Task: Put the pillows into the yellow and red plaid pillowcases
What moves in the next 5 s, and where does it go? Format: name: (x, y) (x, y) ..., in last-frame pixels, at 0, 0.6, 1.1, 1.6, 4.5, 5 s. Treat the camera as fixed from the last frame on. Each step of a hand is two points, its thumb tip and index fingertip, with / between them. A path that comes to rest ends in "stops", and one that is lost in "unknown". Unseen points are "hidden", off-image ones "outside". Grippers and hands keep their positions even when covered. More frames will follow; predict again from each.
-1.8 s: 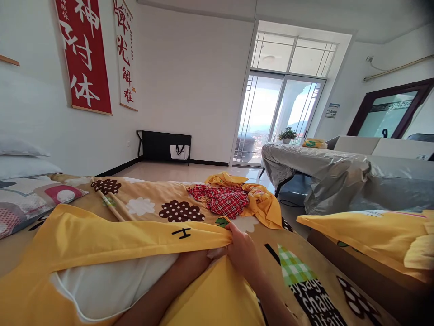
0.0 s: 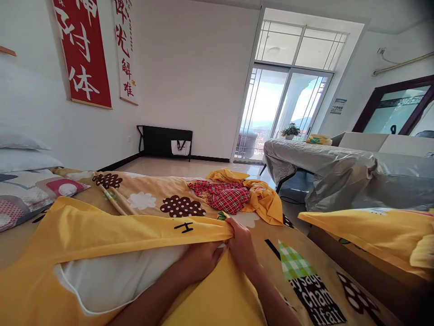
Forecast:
left hand: (224, 249)/(231, 234) (224, 245)/(229, 238) (230, 256)/(237, 247) (228, 253)/(235, 239) unknown
right hand: (231, 236)/(222, 226) (233, 238)/(228, 238) (231, 238)/(226, 237) (231, 237)/(221, 232) (218, 239)/(212, 228) (222, 237)/(220, 234)

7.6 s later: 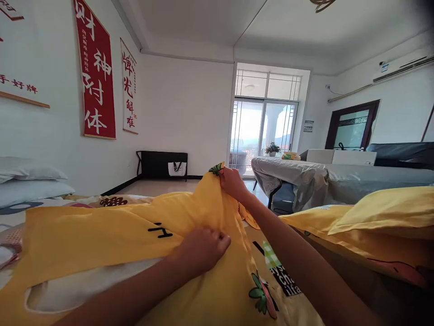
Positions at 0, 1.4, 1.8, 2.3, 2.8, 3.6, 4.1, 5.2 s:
yellow pillowcase with "Hi" print: (136, 249) (161, 249) (161, 239) (174, 227) (183, 228) (180, 238) (181, 239) (145, 263)
white pillow: (92, 283) (142, 290) (143, 281) (157, 258) (164, 265) (163, 272) (165, 272) (129, 304)
left hand: (217, 249)/(220, 248) (206, 185)/(191, 188) (188, 185)/(184, 190) (219, 160)/(214, 160) (227, 158)/(220, 163) (229, 161)/(212, 163) (232, 160)/(224, 165) (142, 216)/(127, 226)
right hand: (223, 177)/(219, 181) (226, 164)/(220, 163) (224, 157)/(224, 161) (217, 145)/(218, 151) (224, 200)/(222, 195) (234, 190)/(230, 196) (230, 174)/(230, 179) (234, 161)/(234, 168)

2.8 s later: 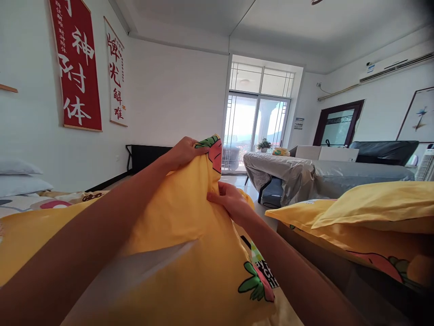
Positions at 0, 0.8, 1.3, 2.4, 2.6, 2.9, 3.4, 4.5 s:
yellow pillowcase with "Hi" print: (159, 226) (155, 237) (155, 238) (109, 268) (109, 264) (84, 271) (90, 257) (133, 232)
white pillow: (132, 269) (131, 277) (131, 278) (82, 318) (82, 312) outside (47, 319) (116, 259)
left hand: (211, 150)/(204, 156) (213, 154)/(194, 155) (215, 152)/(207, 158) (112, 214)/(95, 225) (111, 205)/(102, 215) (82, 169)/(76, 175) unknown
right hand: (205, 196)/(205, 190) (217, 185)/(214, 191) (213, 167)/(214, 173) (218, 154)/(218, 161) (225, 152)/(227, 161) (227, 157)/(232, 167) (235, 149)/(235, 156) (197, 248)/(192, 234)

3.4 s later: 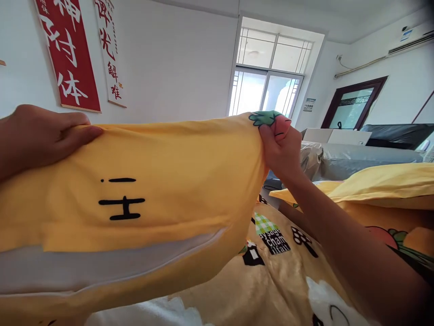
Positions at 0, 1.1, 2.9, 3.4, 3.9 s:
yellow pillowcase with "Hi" print: (125, 222) (159, 203) (151, 229) (139, 249) (143, 245)
white pillow: (102, 266) (148, 225) (158, 191) (141, 204) (149, 201)
right hand: (263, 122)/(260, 131) (216, 219)/(209, 208) (227, 252)/(224, 245) (237, 238)/(240, 238) (239, 236)/(242, 241)

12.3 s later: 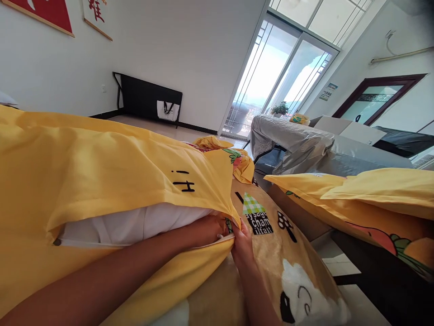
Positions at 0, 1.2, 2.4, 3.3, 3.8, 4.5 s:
white pillow: (129, 225) (122, 228) (126, 223) (126, 222) (125, 220) (124, 218)
right hand: (229, 220)/(231, 215) (230, 222)/(232, 215) (224, 229)/(225, 231) (225, 227)/(222, 223) (223, 226)/(222, 220) (223, 229)/(222, 231)

